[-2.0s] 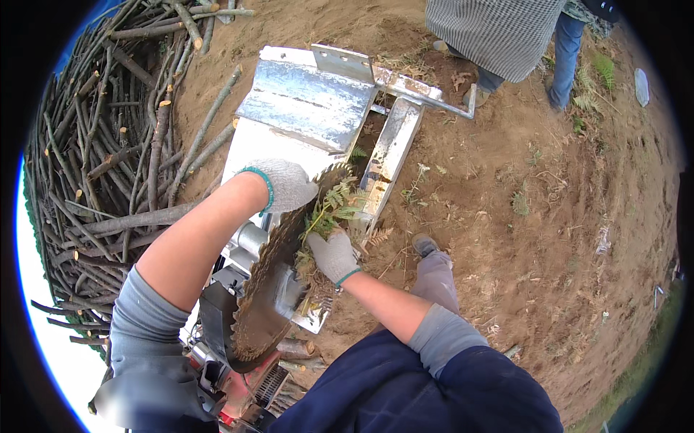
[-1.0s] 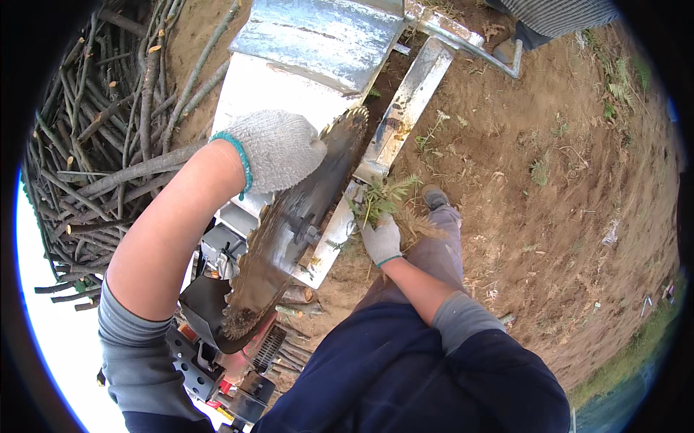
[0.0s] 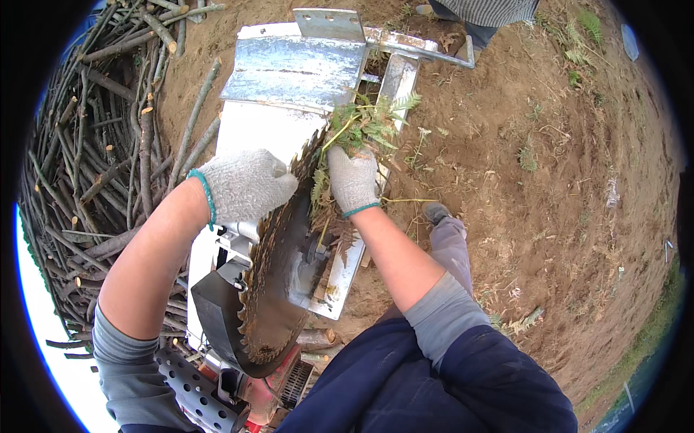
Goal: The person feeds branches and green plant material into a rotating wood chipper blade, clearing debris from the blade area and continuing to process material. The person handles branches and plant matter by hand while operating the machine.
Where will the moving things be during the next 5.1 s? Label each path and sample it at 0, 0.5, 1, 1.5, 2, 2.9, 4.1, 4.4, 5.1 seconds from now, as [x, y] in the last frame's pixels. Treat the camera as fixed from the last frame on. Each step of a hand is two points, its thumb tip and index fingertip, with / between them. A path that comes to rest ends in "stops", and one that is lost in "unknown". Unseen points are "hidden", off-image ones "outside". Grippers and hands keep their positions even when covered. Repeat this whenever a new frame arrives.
bunch of green and brown fern fronds: [352, 141] [348, 162] [353, 168] [361, 149] [341, 179] [362, 156] [336, 207] [359, 149] [319, 237]
rusty circular saw blade: [288, 251] [286, 229] [297, 221] [297, 225] [285, 228] [298, 214] [297, 219] [301, 231] [292, 246]
left hand: [293, 185]/[270, 195] [264, 250]/[241, 259] [304, 146]/[268, 161] [287, 198]/[263, 208] [244, 181]/[226, 196] [266, 257]/[239, 266] [266, 254]/[243, 262] [265, 252]/[245, 260] [263, 208]/[238, 224]
right hand: [332, 153]/[333, 157] [318, 181]/[322, 187] [339, 180]/[340, 186] [347, 152]/[345, 158] [319, 198]/[315, 195] [348, 159]/[352, 157] [309, 219]/[317, 223] [342, 138]/[340, 141] [297, 265]/[300, 273]

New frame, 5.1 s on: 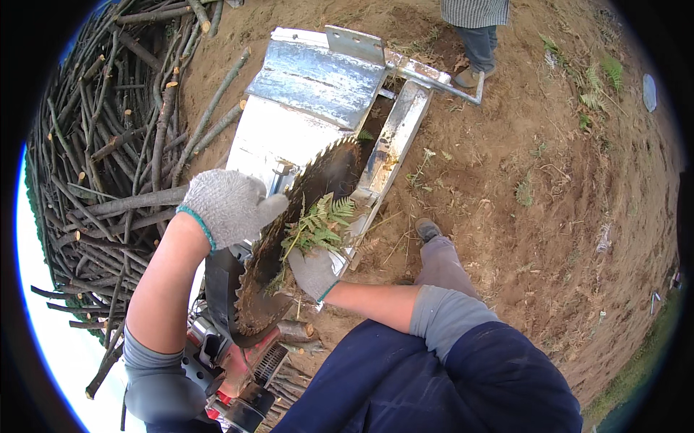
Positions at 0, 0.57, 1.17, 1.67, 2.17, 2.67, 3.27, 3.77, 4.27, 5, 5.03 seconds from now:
bunch of green and brown fern fronds: [314, 234] [347, 174] [364, 164] [364, 159] [394, 157] [368, 138] [372, 135] [370, 133] [379, 135] [331, 74] [319, 69]
rusty circular saw blade: [291, 236] [283, 240] [301, 229] [301, 231] [300, 238] [300, 239] [311, 230] [313, 232] [315, 231] [331, 198] [331, 198]
left hand: [273, 202]/[250, 211] [298, 188]/[279, 194] [268, 247]/[247, 253] [269, 245]/[249, 252] [265, 244]/[247, 250] [264, 245]/[246, 250] [269, 241]/[251, 250] [270, 241]/[253, 248] [269, 237]/[252, 246] [153, 304]/[154, 297] [162, 318]/[160, 311]
right hand: [291, 255]/[292, 262] [332, 175]/[332, 178] [345, 168]/[349, 170] [346, 168]/[348, 166] [385, 161]/[397, 160] [358, 153]/[372, 143] [362, 149]/[370, 143] [362, 150]/[369, 142] [365, 147]/[371, 145] [323, 90]/[324, 88] [317, 96]/[316, 94]

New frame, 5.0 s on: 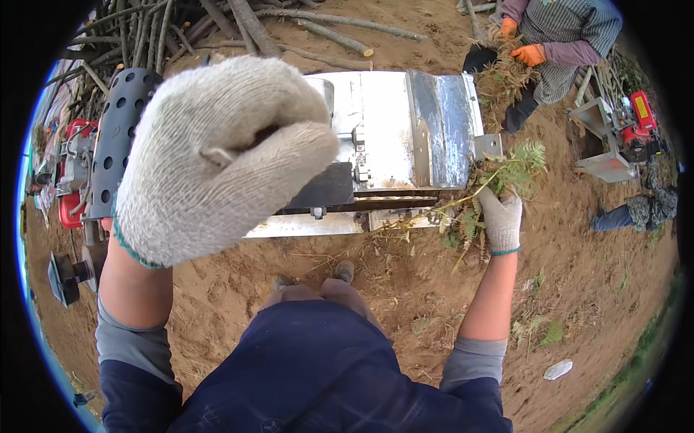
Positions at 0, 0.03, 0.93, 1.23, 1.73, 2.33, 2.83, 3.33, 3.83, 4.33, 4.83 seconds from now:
bunch of green and brown fern fronds: [493, 186] [494, 175] [463, 304] [442, 302] [390, 296] [368, 321] [449, 352] [504, 339] [584, 289] [595, 267] [613, 232]
left hand: [317, 155]/[311, 141] [291, 173]/[286, 155] [267, 296]/[267, 300] [282, 299]/[283, 300] [258, 323]/[258, 322] [321, 349]/[318, 300] [422, 355]/[427, 335] [488, 338]/[493, 324] [568, 296]/[569, 290] [585, 268]/[582, 263] [610, 245]/[607, 240]
right hand: [480, 185]/[478, 181] [473, 180]/[471, 174] [462, 307]/[464, 308] [405, 356]/[414, 355] [385, 293]/[387, 294] [363, 316]/[360, 313] [447, 351]/[445, 345] [509, 358]/[516, 359] [580, 293]/[575, 296] [594, 266]/[588, 269] [608, 236]/[607, 236]

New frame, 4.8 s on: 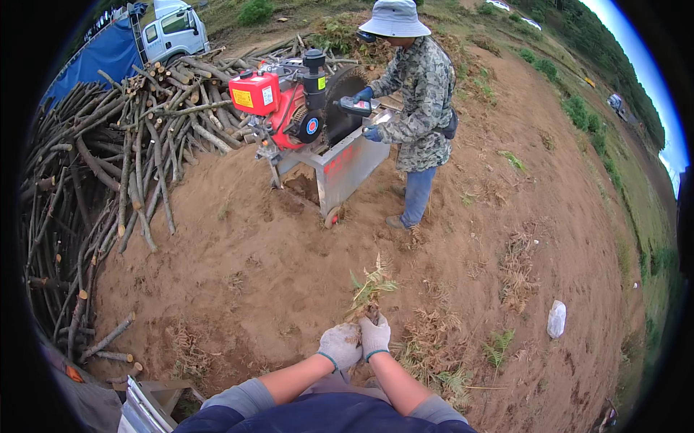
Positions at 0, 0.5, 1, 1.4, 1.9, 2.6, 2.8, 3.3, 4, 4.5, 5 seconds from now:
bunch of green and brown fern fronds: [367, 300] [350, 214] [329, 163] [334, 137] [360, 89] [357, 113] [360, 145] [334, 154] [336, 126] [352, 98] [344, 99]
left hand: [363, 345]/[358, 337] [305, 276]/[299, 272] [279, 297]/[277, 303] [299, 282]/[296, 290] [310, 268]/[307, 276] [311, 275]/[311, 278] [316, 278]/[316, 283] [324, 271]/[325, 278] [317, 253]/[320, 258] [290, 276]/[291, 282] [288, 280]/[286, 285]
right hand: [362, 317]/[368, 309] [348, 222]/[352, 223] [338, 153]/[338, 158] [337, 135]/[337, 139] [355, 89]/[361, 90] [357, 113]/[363, 113] [357, 147]/[363, 146] [329, 154]/[330, 155] [328, 127]/[333, 127] [348, 96]/[350, 98] [337, 101]/[343, 102]

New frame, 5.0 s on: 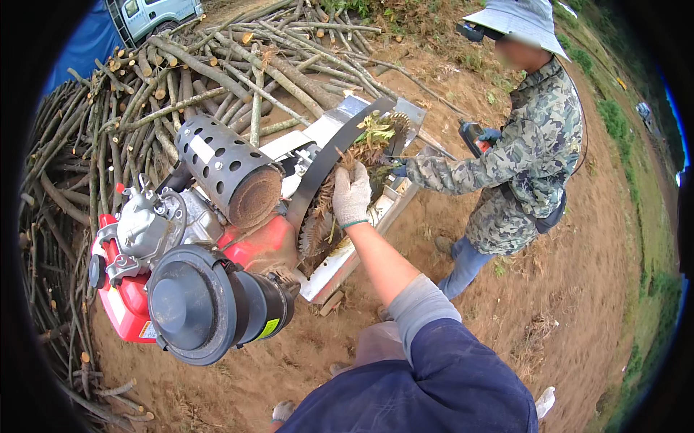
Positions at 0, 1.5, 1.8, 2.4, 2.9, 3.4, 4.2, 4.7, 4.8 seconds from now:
bunch of green and brown fern fronds: [356, 160] [369, 154] [374, 165] [357, 189] [390, 156] [395, 163] [354, 181] [360, 179] [352, 184]
dark steel circular saw blade: [349, 189] [349, 189] [349, 189] [349, 189] [349, 189] [349, 189] [349, 189] [362, 179] [345, 189]
left hand: [297, 407]/[297, 407] [352, 362]/[351, 363] [354, 361]/[351, 361] [353, 370]/[352, 371] [357, 387]/[357, 388] [356, 371]/[356, 373] [335, 256]/[326, 249] [405, 111]/[389, 104] [389, 125]/[373, 122]
right hand: [341, 171]/[353, 162] [360, 169]/[365, 161] [364, 173]/[370, 169] [346, 192]/[353, 189] [391, 144]/[395, 147] [396, 149]/[399, 154] [346, 183]/[351, 181] [350, 181]/[354, 179] [342, 187]/[349, 184]

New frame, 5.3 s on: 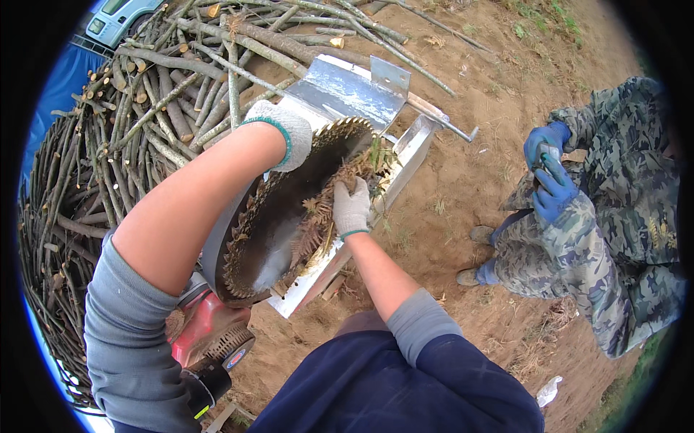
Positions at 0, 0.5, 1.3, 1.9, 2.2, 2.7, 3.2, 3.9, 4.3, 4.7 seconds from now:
bunch of green and brown fern fronds: [347, 186] [381, 165] [341, 178] [346, 162] [349, 156] [370, 136] [352, 155] [370, 136] [392, 121] [366, 160]
dark steel circular saw blade: [298, 214] [308, 204] [293, 220] [304, 216] [306, 212] [334, 198] [336, 201] hidden hidden hidden
left hand: [283, 152]/[281, 146] [284, 161]/[270, 163] [332, 117]/[325, 115] [261, 295]/[246, 294] [286, 303]/[280, 302] [302, 273]/[297, 272] [293, 274]/[294, 276] [293, 281]/[290, 279] [289, 283]/[284, 283] [352, 267]/[352, 265]
right hand: [342, 183]/[353, 179] [369, 172]/[376, 172] [325, 184]/[338, 174] [330, 155]/[356, 143] [334, 147]/[358, 132] [363, 122]/[372, 122] [338, 147]/[344, 136] [351, 145]/[358, 128] [360, 145]/[384, 134] [347, 169]/[357, 165]

